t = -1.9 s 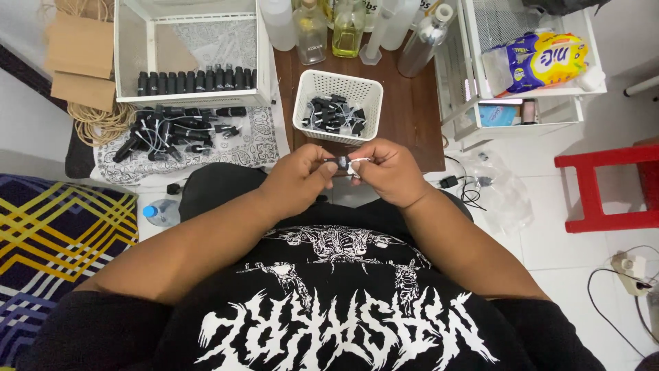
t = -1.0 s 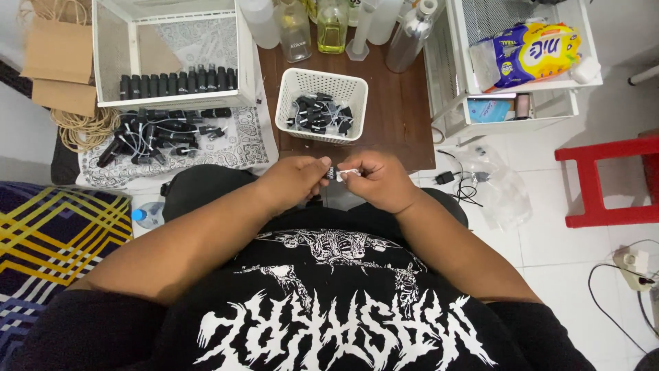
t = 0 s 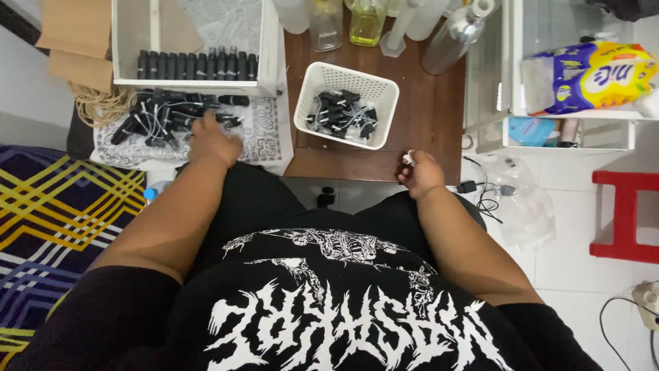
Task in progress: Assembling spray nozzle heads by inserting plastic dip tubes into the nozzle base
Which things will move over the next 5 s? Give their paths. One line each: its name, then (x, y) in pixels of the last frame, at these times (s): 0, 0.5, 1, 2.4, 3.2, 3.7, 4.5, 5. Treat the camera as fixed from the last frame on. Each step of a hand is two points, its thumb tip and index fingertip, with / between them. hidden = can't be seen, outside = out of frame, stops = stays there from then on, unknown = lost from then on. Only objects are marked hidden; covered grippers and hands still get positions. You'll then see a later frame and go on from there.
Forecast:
crumpled white tissue: (408, 159) (401, 157) (401, 155) hidden hidden hidden hidden (361, 221)
black spray nozzle head: (228, 121) hidden hidden (360, 213) (380, 229) (368, 238) (318, 218) (319, 224)
thin plastic dip tube: hidden hidden (255, 136) (336, 154) (328, 174) (318, 184) (292, 162) (290, 172)
small clear plastic cap: (236, 123) hidden hidden hidden (386, 227) (378, 232) (358, 208) (342, 199)
left hand: (234, 139)/(210, 114) (241, 133)/(241, 120) (244, 141)/(244, 134) (357, 194)/(373, 187) (373, 189)/(378, 202) (373, 207)/(367, 227) (331, 192)/(354, 185) (339, 194)/(348, 194)
right hand: (409, 152)/(409, 151) (403, 151)/(403, 150) (405, 149)/(406, 150) (347, 212)/(358, 227) (367, 226)/(395, 234) (348, 246)/(370, 239) (331, 231)/(336, 196) (324, 227)/(335, 184)

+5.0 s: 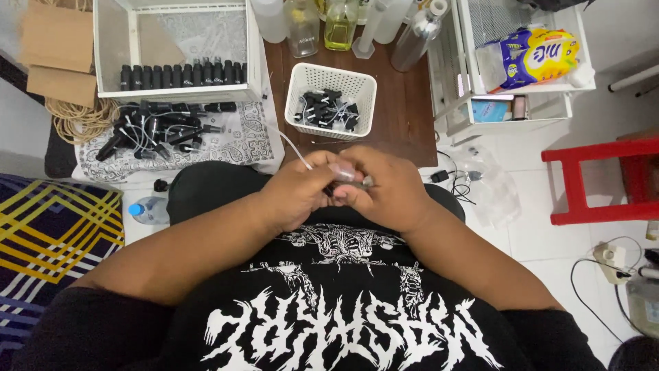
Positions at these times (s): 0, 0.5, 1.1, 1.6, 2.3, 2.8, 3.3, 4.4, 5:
crumpled white tissue: (367, 181) (362, 166) (352, 170) (349, 174) (348, 179) (344, 186) (346, 173) (344, 188) (343, 174)
black spray nozzle head: (329, 189) (325, 195) hidden hidden hidden hidden (313, 179) (318, 191) (312, 174)
thin plastic dip tube: (295, 148) (306, 148) (301, 148) (305, 150) (305, 150) (315, 154) (319, 167) (332, 213) (312, 149)
small clear plastic cap: (343, 172) (345, 172) (340, 169) (340, 174) (340, 177) (339, 174) (338, 172) (336, 185) (335, 170)
left hand: (342, 163)/(349, 164) (336, 159)/(344, 168) (340, 170)/(346, 160) (344, 176)/(351, 166) (335, 172)/(343, 175) (342, 182)/(343, 186) (342, 175)/(345, 159) (352, 195)/(360, 183) (342, 173)/(347, 165)
right hand: (335, 190)/(339, 152) (364, 176)/(371, 159) (356, 173)/(354, 158) (357, 175)/(361, 169) (352, 184)/(352, 173) (349, 187)/(352, 182) (355, 179)/(355, 173) (345, 187)/(346, 192) (356, 182)/(353, 174)

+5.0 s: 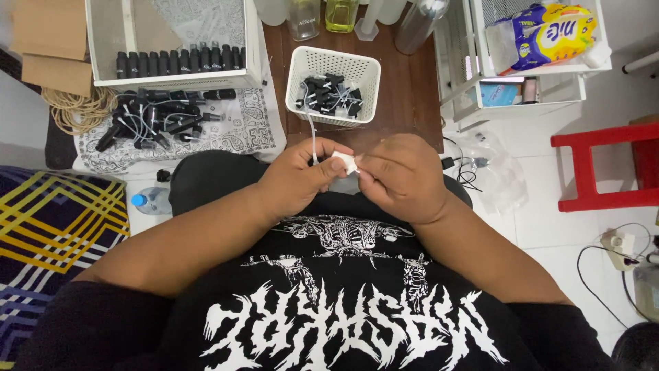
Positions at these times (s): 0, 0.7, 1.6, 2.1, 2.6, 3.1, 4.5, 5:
crumpled white tissue: (345, 162) (349, 169) (351, 167) (352, 158) (353, 165) (350, 162) (350, 152) (372, 137)
black spray nozzle head: (313, 162) (321, 176) (318, 171) (314, 161) (318, 169) (313, 164) (314, 152) (311, 140)
thin plastic dip tube: (313, 136) (337, 200) (338, 199) (333, 143) (353, 196) (347, 181) (348, 161) (327, 118)
small clear plastic cap: (338, 158) (342, 167) (344, 167) (346, 156) (348, 165) (344, 160) (345, 151) (344, 138)
left hand: (345, 161)/(349, 153) (357, 177)/(359, 156) (350, 178)/(348, 159) (340, 158)/(339, 156) (346, 168)/(355, 154) (348, 171)/(344, 153) (343, 158)/(338, 145) (341, 134)/(333, 134)
right hand: (359, 170)/(355, 162) (354, 168)/(358, 175) (358, 167)/(363, 172) (360, 156)/(364, 162) (357, 168)/(356, 170) (357, 159)/(361, 167) (352, 152)/(346, 145) (374, 130)/(363, 124)

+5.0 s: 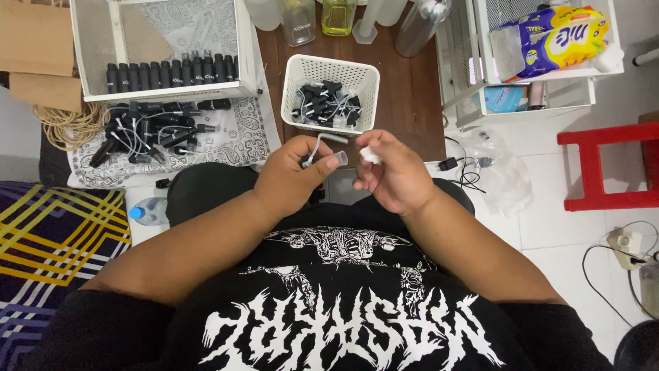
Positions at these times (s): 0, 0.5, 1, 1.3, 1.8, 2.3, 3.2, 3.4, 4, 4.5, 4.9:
crumpled white tissue: (370, 155) (359, 146) (347, 119) (339, 136) (357, 154) (397, 134) (350, 184) (393, 141) (330, 125) (310, 159) (308, 159)
black spray nozzle head: (306, 162) (299, 148) (307, 159) hidden hidden hidden (319, 194) (311, 203) (286, 159) (298, 161) (302, 168)
thin plastic dip tube: (322, 138) (306, 134) (323, 126) (332, 125) (362, 140) (364, 160) (353, 146) (411, 98) hidden hidden hidden
small clear plastic cap: (340, 159) (332, 142) hidden hidden hidden hidden hidden hidden hidden hidden hidden
left hand: (337, 156)/(329, 154) (321, 139)/(321, 137) (313, 133)/(320, 141) (328, 142)/(328, 155) (348, 165)/(339, 174) (347, 177)/(339, 182) (333, 174)/(334, 186) (324, 191)/(328, 204) (292, 167)/(284, 153) (298, 163)/(302, 155) (293, 162)/(296, 154)
right hand: (371, 147)/(360, 141) (338, 144)/(338, 129) (352, 120)/(344, 110) (337, 146)/(328, 128) (348, 159)/(344, 161) (387, 133)/(382, 132) (340, 156)/(334, 164) (394, 113)/(387, 125) (335, 120)/(328, 111) (309, 157)/(303, 147) (318, 173)/(305, 146)

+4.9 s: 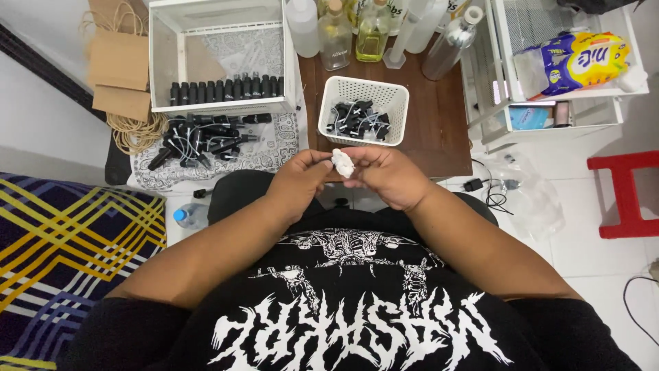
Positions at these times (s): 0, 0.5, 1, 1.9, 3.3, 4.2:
crumpled white tissue: (342, 163) (361, 176) (387, 178) (395, 171) (430, 160) (430, 161)
black spray nozzle head: (337, 170) (342, 178) (365, 181) (377, 173) (330, 139) (320, 146)
left hand: (329, 164)/(332, 158) (351, 184)/(353, 169) (372, 184)/(372, 172) (386, 187)/(380, 159) (342, 139)/(343, 143) (315, 129)/(323, 141)
right hand: (351, 175)/(340, 152) (359, 183)/(357, 169) (384, 182)/(381, 174) (391, 178)/(392, 171) (433, 158)/(435, 160) (433, 159)/(434, 160)

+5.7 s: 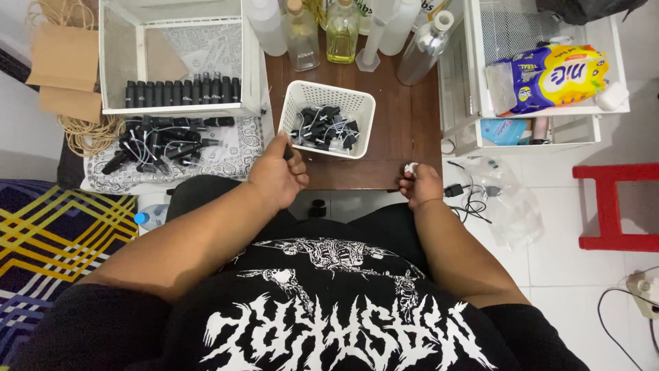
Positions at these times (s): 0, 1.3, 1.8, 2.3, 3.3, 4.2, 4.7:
crumpled white tissue: (410, 169) (415, 168) (419, 170) (417, 169) (415, 132) (346, 198) (330, 224)
small black spray bottle: (218, 122) (218, 122) (218, 122) (237, 132) (265, 128) (328, 213) (331, 207)
left hand: (285, 132)/(290, 147) (216, 149)/(215, 136) (229, 139)/(217, 119) (242, 143)/(234, 128) (261, 136)/(286, 129) (327, 216)/(333, 202) (327, 214)/(335, 202)
right hand: (413, 166)/(415, 166) (419, 165)/(422, 164) (423, 165)/(424, 166) (422, 165)/(423, 165) (412, 136)/(418, 131) (351, 202)/(350, 191) (334, 228)/(328, 217)

